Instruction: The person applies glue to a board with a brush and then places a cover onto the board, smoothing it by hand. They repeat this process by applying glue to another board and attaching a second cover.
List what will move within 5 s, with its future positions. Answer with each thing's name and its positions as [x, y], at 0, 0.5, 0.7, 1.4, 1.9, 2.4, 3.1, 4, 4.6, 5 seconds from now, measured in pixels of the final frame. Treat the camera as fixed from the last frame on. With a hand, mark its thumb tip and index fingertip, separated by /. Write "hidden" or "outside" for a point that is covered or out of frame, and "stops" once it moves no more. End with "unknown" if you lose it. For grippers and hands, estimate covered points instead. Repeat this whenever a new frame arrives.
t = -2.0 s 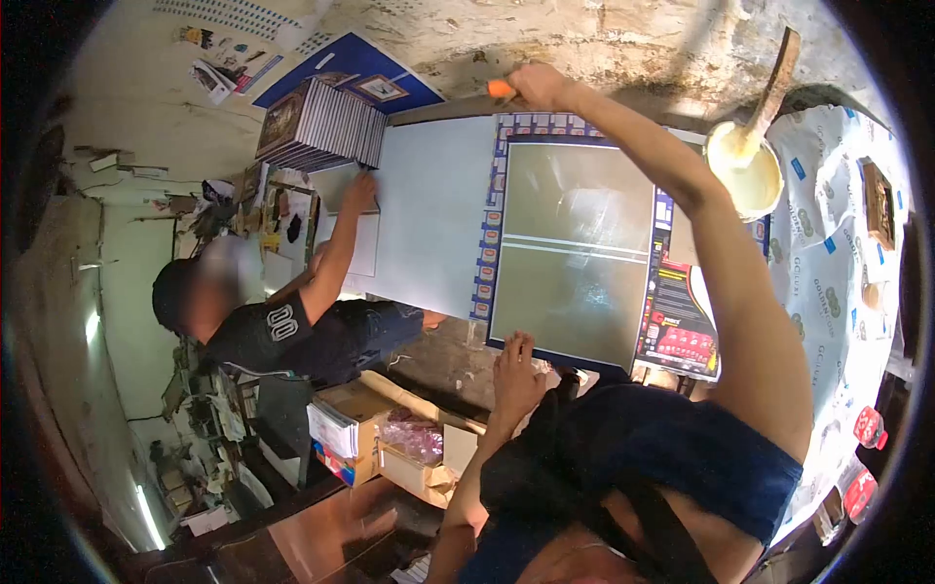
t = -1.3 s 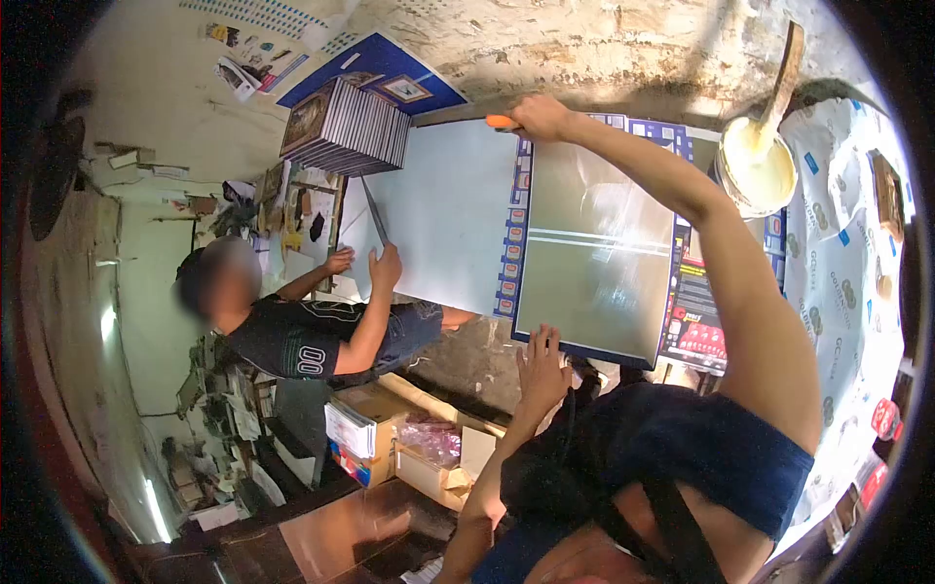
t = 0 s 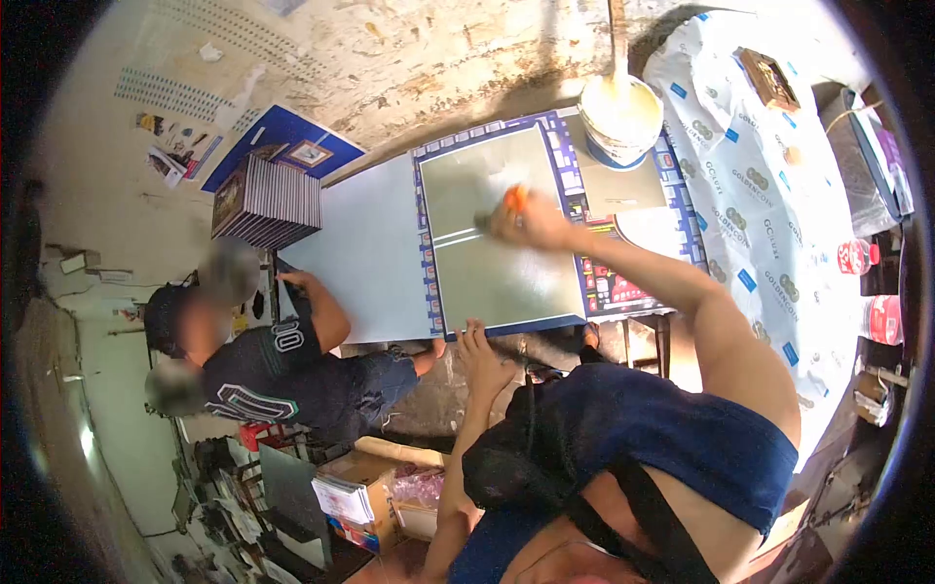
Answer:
glue brush with orange-tipped handle: [507, 215] [538, 279] [607, 230] [461, 136] [411, 223] [457, 277] [487, 246] [659, 349] [423, 323] [417, 327]
left hand: [504, 361]/[480, 323] [506, 360]/[480, 322] [504, 360]/[479, 323] [497, 359]/[478, 323] [493, 356]/[473, 319] [488, 356]/[472, 318] [462, 355]/[460, 326] [450, 330]/[449, 310] [470, 172]/[461, 164] [473, 176]/[468, 159]
right hand: [504, 216]/[506, 208] [538, 272]/[549, 271] [596, 226]/[604, 216] [459, 153]/[464, 150] [407, 229]/[419, 226] [460, 285]/[460, 278] [479, 253]/[491, 248] [658, 336]/[667, 336] [430, 321]/[418, 306] [425, 317]/[410, 304]

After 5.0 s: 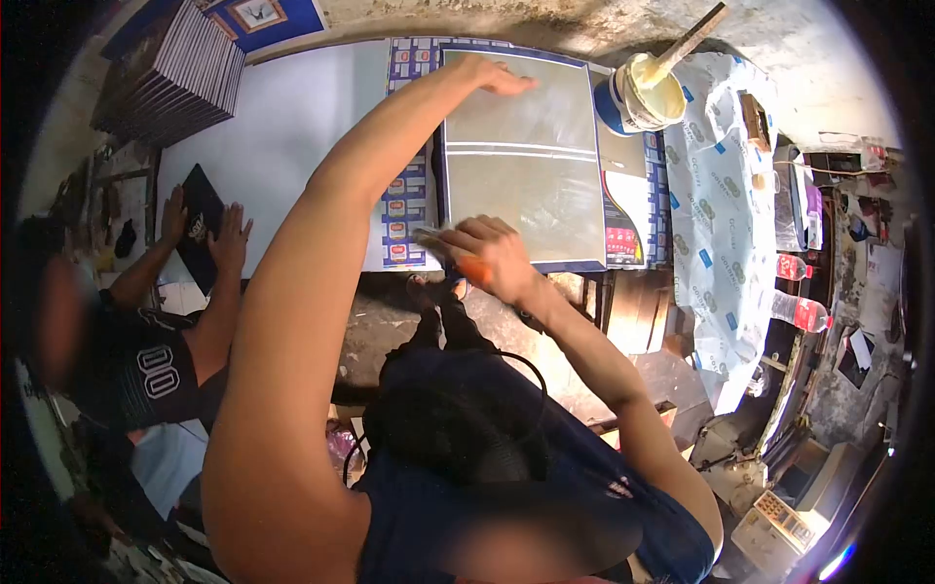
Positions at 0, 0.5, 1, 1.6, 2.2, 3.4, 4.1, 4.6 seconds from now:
glue brush with orange-tipped handle: [454, 258] [511, 290] [521, 303] [506, 213] [450, 210] [670, 307] [483, 238] [588, 308]
left hand: [537, 89]/[512, 68] [537, 93]/[513, 71] [540, 96]/[514, 81] [540, 103]/[515, 90] [532, 110]/[508, 99] [459, 273]/[454, 252] [532, 98]/[509, 94] [470, 152]/[465, 132]
right hand: [469, 244]/[448, 224] [504, 292]/[487, 275] [521, 296]/[504, 276] [504, 221]/[496, 201] [455, 214]/[443, 201] [670, 295]/[679, 290] [484, 247]/[465, 221] [579, 314]/[575, 303]

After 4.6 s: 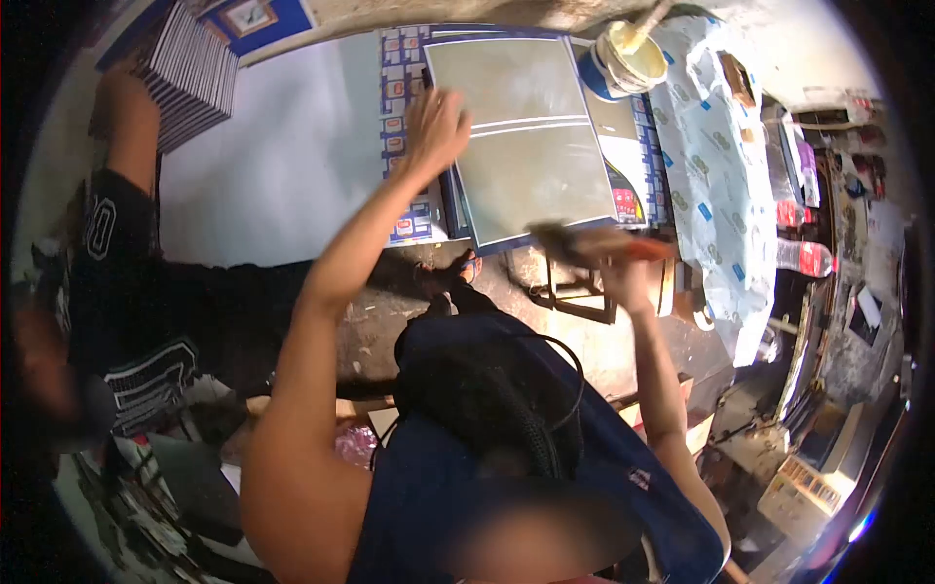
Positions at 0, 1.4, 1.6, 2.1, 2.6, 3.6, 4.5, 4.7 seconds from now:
glue brush with orange-tipped handle: [596, 247] [657, 196] [652, 176] [663, 113] [687, 135] [629, 159] [713, 77] [673, 48]
grey cover board with blue border: [522, 126] [543, 131] [541, 129] [527, 129] [531, 128] [490, 121] [334, 170] [336, 170]
left hand: [467, 113]/[460, 97] [490, 259]/[491, 224] [482, 263]/[488, 220] [457, 118]/[425, 104] [444, 118]/[437, 126] [422, 122]/[416, 127] [295, 173]/[266, 182] [298, 158]/[275, 165]
right hand: [588, 254]/[583, 243] [656, 183]/[651, 202] [652, 172]/[658, 159] [664, 102]/[657, 105] [698, 128]/[692, 128] [633, 141]/[640, 160] [714, 69]/[712, 71] [670, 42]/[677, 50]

